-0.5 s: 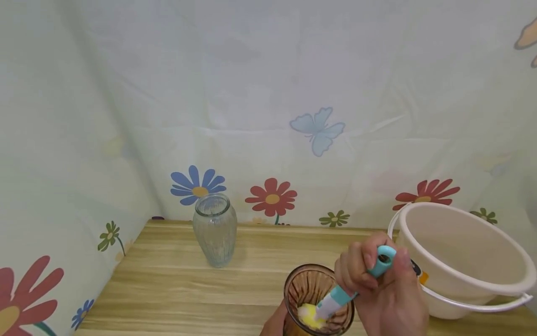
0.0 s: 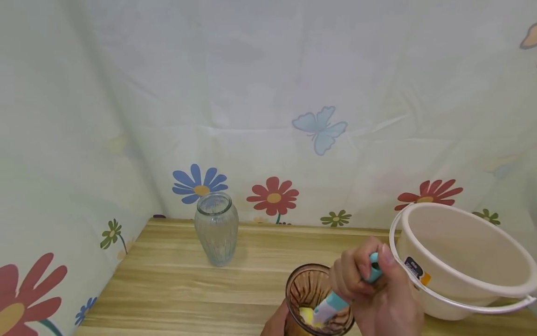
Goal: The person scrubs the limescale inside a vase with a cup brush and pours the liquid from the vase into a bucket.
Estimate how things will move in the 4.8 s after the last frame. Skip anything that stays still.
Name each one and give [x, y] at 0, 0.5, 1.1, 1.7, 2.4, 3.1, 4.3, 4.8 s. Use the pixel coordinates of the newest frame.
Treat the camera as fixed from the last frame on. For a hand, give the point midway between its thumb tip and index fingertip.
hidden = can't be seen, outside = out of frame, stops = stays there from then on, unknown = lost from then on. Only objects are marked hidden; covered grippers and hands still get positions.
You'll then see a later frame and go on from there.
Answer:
teal cup brush with yellow sponge head: [338, 298] [328, 302] [325, 307] [324, 308] [337, 296] [325, 300] [311, 301] [328, 299]
right hand: [376, 258] [350, 268] [333, 272] [336, 280] [372, 260] [346, 265] [320, 266] [352, 267]

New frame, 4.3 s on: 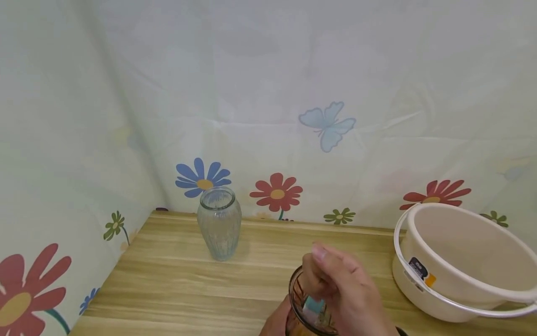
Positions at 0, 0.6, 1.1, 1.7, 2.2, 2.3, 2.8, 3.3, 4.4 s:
teal cup brush with yellow sponge head: [315, 301] [333, 299] [319, 298] [317, 299] [340, 300] [343, 300] [329, 297] [319, 300] [334, 294]
right hand: [325, 265] [359, 267] [319, 268] [312, 272] [362, 271] [368, 272] [328, 264] [308, 273] [349, 259]

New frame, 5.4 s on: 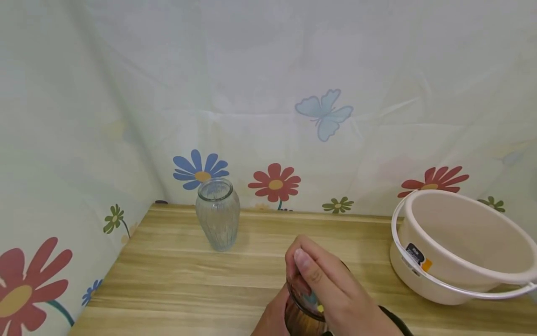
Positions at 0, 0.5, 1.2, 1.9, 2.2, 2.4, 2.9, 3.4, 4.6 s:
teal cup brush with yellow sponge head: [312, 293] [319, 285] [334, 284] [319, 287] [311, 289] [311, 290] [320, 290] [325, 286] [308, 292]
right hand: [297, 264] [320, 254] [362, 249] [322, 248] [305, 257] [303, 260] [329, 257] [347, 253] [296, 265]

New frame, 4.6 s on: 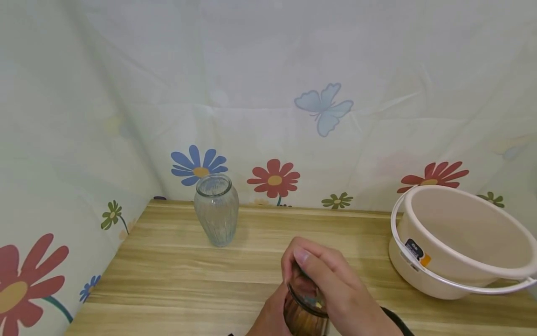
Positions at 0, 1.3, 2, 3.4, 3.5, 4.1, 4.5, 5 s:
teal cup brush with yellow sponge head: [308, 289] [332, 278] [321, 280] [310, 288] [312, 288] [331, 284] [324, 282] [313, 285]
right hand: [296, 262] [362, 244] [340, 244] [312, 255] [316, 254] [360, 260] [344, 255] [307, 258]

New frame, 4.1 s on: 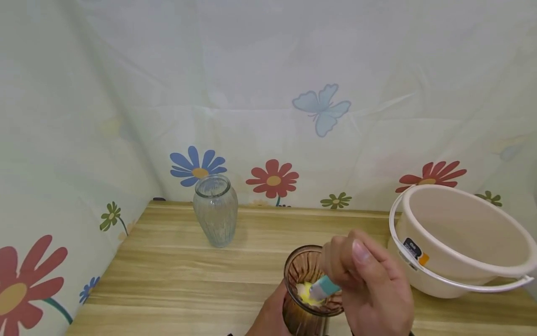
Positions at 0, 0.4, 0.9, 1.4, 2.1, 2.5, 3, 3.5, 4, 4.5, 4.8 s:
teal cup brush with yellow sponge head: [329, 283] [322, 281] [311, 284] [309, 283] [314, 281] [327, 282] [319, 278] [313, 281] [310, 281] [316, 282] [328, 278]
right hand: [358, 259] [342, 254] [305, 257] [302, 258] [310, 252] [347, 256] [321, 249] [308, 253] [296, 263] [310, 250] [348, 244]

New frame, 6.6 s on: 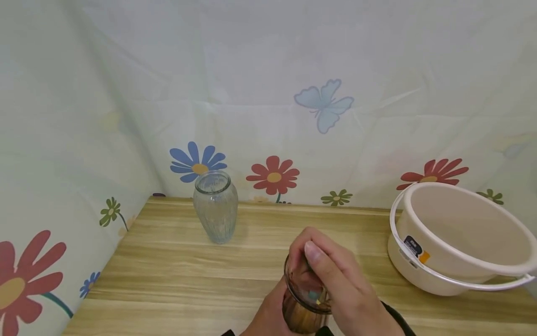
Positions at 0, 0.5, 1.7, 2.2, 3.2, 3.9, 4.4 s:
teal cup brush with yellow sponge head: [312, 289] [323, 283] [305, 289] [309, 279] [330, 278] [325, 277] [310, 284]
right hand: [304, 255] [341, 248] [297, 258] [296, 262] [361, 249] [357, 242] [322, 251]

